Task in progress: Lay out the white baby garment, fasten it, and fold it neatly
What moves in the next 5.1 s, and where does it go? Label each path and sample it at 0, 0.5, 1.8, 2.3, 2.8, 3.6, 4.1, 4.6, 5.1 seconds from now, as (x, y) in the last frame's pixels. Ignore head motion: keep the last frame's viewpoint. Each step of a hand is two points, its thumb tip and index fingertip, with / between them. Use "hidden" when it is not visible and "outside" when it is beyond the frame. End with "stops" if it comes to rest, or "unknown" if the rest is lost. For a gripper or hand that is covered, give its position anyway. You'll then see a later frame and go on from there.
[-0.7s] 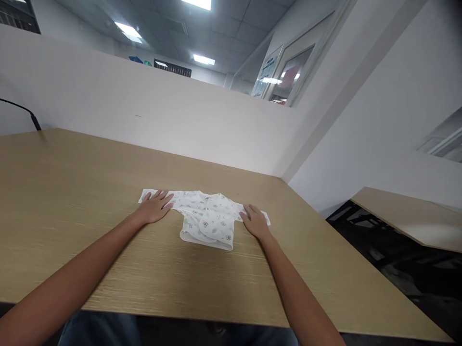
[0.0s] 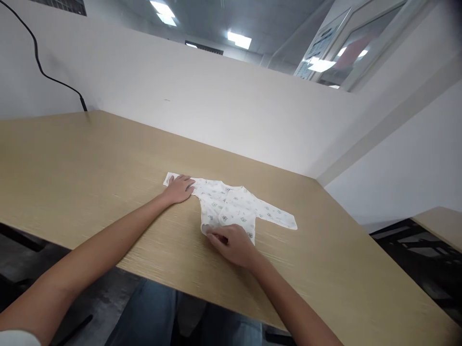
left hand: (193, 186)/(195, 183) (192, 187)/(195, 182) (192, 187)/(195, 182) (220, 212)/(222, 200) (207, 194)/(211, 189) (204, 191)/(208, 183) (220, 214)/(221, 197) (221, 219)/(226, 202) (214, 236)/(220, 200)
right hand: (210, 235)/(216, 245) (210, 239)/(215, 234) (234, 235)/(233, 239) (226, 209)/(227, 198) (249, 204)/(247, 198) (267, 204)/(264, 197) (229, 212)/(232, 199) (231, 213)/(235, 197) (236, 241)/(237, 239)

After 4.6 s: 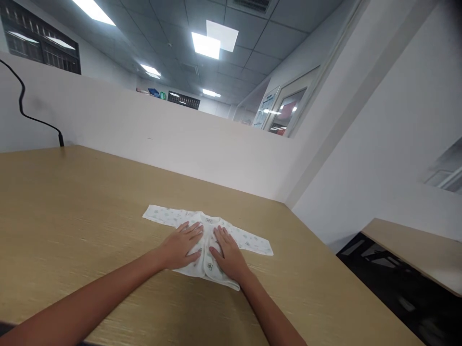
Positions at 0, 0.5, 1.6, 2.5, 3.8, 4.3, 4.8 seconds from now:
left hand: (201, 255)/(206, 235) (194, 276)/(200, 234) (202, 255)/(203, 233) (169, 218)/(165, 209) (171, 223)/(174, 214) stops
right hand: (211, 247)/(214, 229) (216, 279)/(217, 277) (206, 245)/(210, 229) (244, 239)/(246, 231) (241, 235)/(238, 237) (238, 237)/(237, 243) (237, 238)/(233, 237)

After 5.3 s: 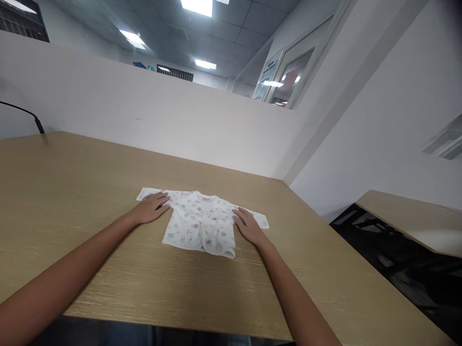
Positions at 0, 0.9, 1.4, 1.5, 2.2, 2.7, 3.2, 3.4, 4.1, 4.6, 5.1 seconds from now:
white patterned baby garment: (201, 222) (202, 232) (202, 230) (202, 230) (202, 230) (202, 231) (202, 229) (203, 233) stops
left hand: (169, 205)/(170, 199) (196, 241)/(201, 220) (167, 206)/(166, 197) (163, 204)/(158, 195) (167, 202)/(164, 194) (197, 233)/(200, 215) (162, 202)/(161, 193) (182, 197)/(186, 191) (201, 208)/(203, 209) stops
right hand: (235, 217)/(233, 212) (205, 232)/(207, 215) (241, 219)/(241, 212) (245, 219)/(246, 212) (243, 218)/(247, 210) (207, 229)/(209, 214) (246, 218)/(248, 213) (239, 206)/(234, 205) (208, 211)/(209, 213) (208, 208)/(207, 211) (208, 211)/(206, 209)

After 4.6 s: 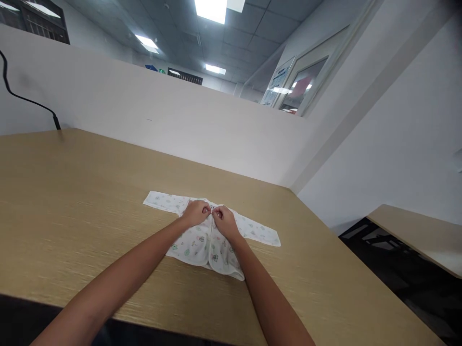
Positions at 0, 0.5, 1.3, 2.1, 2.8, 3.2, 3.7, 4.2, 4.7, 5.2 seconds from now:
left hand: (209, 212)/(210, 213) (208, 212)/(210, 213) (208, 215)/(209, 216) (209, 214)/(208, 215) (206, 218)/(208, 213) (206, 222)/(209, 216) (209, 225)/(209, 226) (209, 226)/(210, 222) (209, 225)/(211, 223) (209, 224)/(209, 227)
right hand: (215, 212)/(213, 214) (214, 214)/(212, 213) (215, 215)/(213, 213) (213, 215)/(213, 216) (218, 218)/(213, 210) (217, 219)/(209, 211) (213, 224)/(215, 225) stops

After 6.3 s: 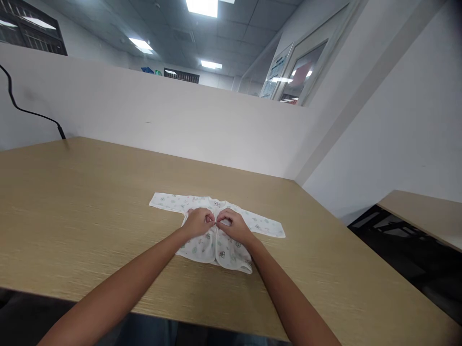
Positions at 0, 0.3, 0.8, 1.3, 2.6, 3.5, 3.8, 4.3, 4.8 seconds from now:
left hand: (213, 222)/(214, 223) (213, 222)/(214, 224) (210, 222)/(210, 225) (211, 222)/(211, 224) (209, 231)/(211, 235) (209, 233)/(211, 237) (211, 236)/(213, 237) stops
right hand: (219, 223)/(218, 223) (218, 223)/(218, 224) (219, 224)/(219, 224) (218, 221)/(219, 223) (224, 227)/(212, 221) (217, 235)/(214, 237) stops

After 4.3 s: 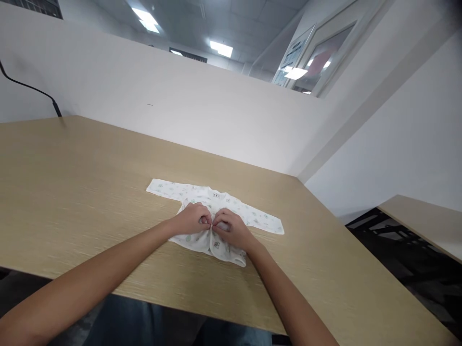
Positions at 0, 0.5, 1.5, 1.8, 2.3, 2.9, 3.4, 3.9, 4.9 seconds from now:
white patterned baby garment: (212, 225) (211, 225) (211, 223) (211, 223) (212, 223) (211, 224) (210, 224) (211, 223) (209, 205)
left hand: (208, 225)/(208, 226) (210, 225)/(209, 226) (205, 226)/(206, 227) (207, 225)/(206, 226) (206, 224)/(207, 225) (208, 224)/(215, 221) (208, 223)/(211, 222) (195, 198)/(198, 192) (168, 159)/(170, 162)
right hand: (216, 228)/(213, 228) (217, 228)/(214, 228) (213, 226)/(214, 226) (215, 222)/(214, 224) (221, 215)/(219, 216) (220, 216)/(218, 218) (212, 223)/(216, 218) (247, 209)/(245, 205) (275, 198)/(273, 199)

